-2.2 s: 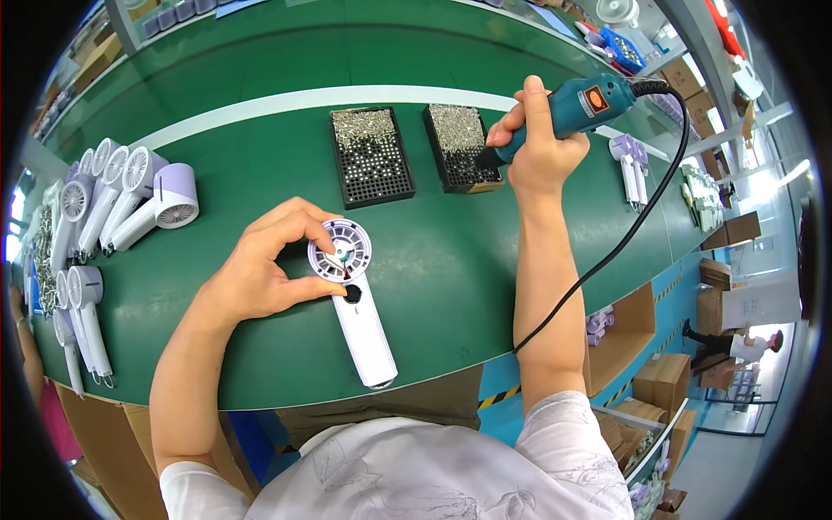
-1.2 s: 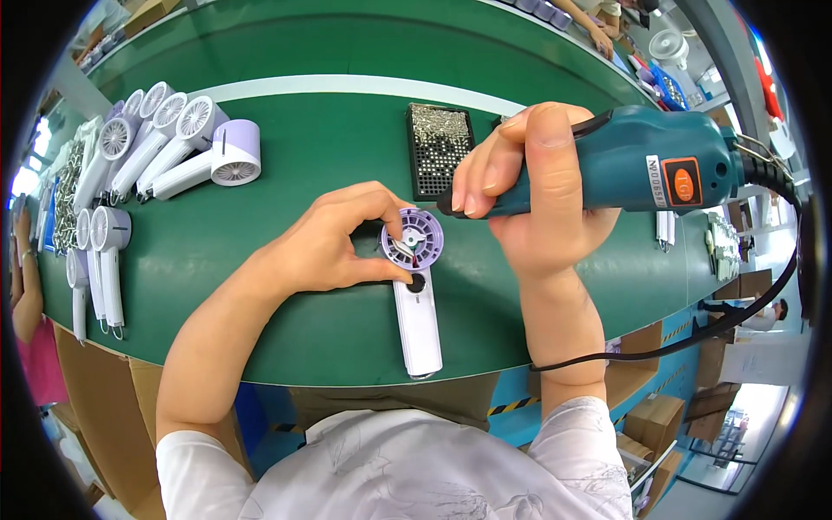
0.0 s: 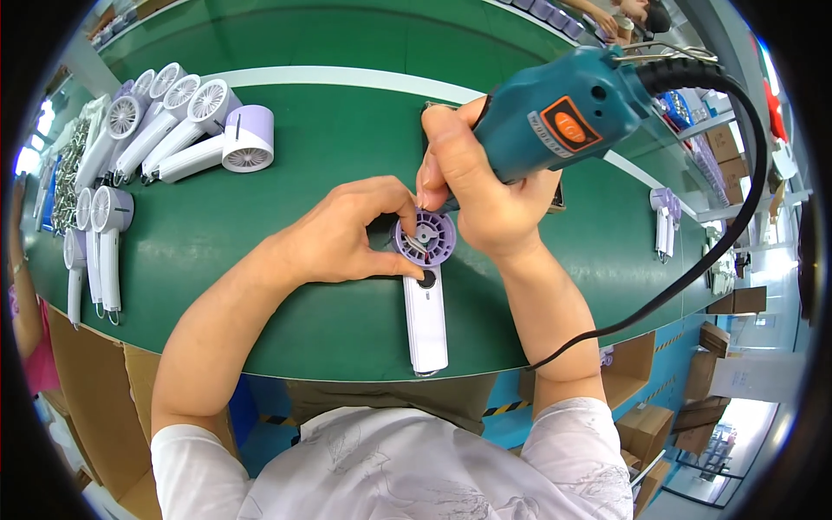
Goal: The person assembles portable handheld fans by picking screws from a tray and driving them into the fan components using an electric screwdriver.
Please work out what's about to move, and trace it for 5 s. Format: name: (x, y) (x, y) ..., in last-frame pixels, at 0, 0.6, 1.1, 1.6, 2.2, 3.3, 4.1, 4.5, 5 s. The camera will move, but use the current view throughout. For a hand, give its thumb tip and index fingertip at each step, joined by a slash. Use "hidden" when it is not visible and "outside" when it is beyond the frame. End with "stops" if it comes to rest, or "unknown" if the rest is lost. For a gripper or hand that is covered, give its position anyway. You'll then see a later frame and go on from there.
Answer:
teal electric screwdriver: (533, 127) (584, 116) (573, 110) (568, 110) (583, 118) (614, 166) (531, 159) (529, 161) (565, 189)
right hand: (433, 124)/(445, 140) (560, 77)/(545, 87) (537, 73)/(525, 87) (523, 80)/(518, 94) (545, 82)/(532, 91) (537, 148)/(507, 165) (435, 196)/(456, 198) (444, 208)/(464, 205) (481, 266)/(473, 234)

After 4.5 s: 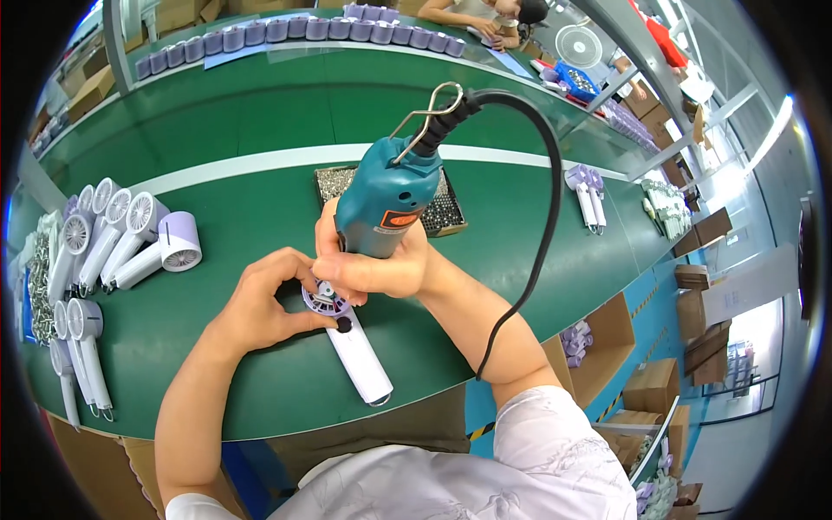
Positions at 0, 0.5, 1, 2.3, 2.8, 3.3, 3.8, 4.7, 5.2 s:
teal electric screwdriver: (381, 205) (403, 222) (381, 357) (577, 198) (540, 221) (378, 352) (342, 343) (366, 350) (442, 137)
white and purple handheld fan: (347, 333) (344, 327) (352, 305) (567, 184) (566, 189) stops
white and purple handheld fan: (157, 253) (157, 253) (157, 253) (157, 253) (163, 251) (205, 252) (255, 231) (259, 227) (291, 236)
left hand: (331, 323)/(310, 289) (333, 318)/(315, 287) (336, 309)/(308, 272) (351, 311)/(339, 285) (154, 267)/(149, 247) (211, 253)/(224, 246) (284, 249)/(284, 222) (290, 241)/(303, 251) (314, 268)/(315, 269)
right hand: (320, 268)/(336, 260) (348, 307)/(334, 285) (396, 370)/(402, 325) (572, 210)/(583, 195) (528, 196)/(535, 180) (340, 302)/(346, 282) (338, 300)/(342, 267) (347, 311)/(354, 269) (421, 105)/(395, 124)

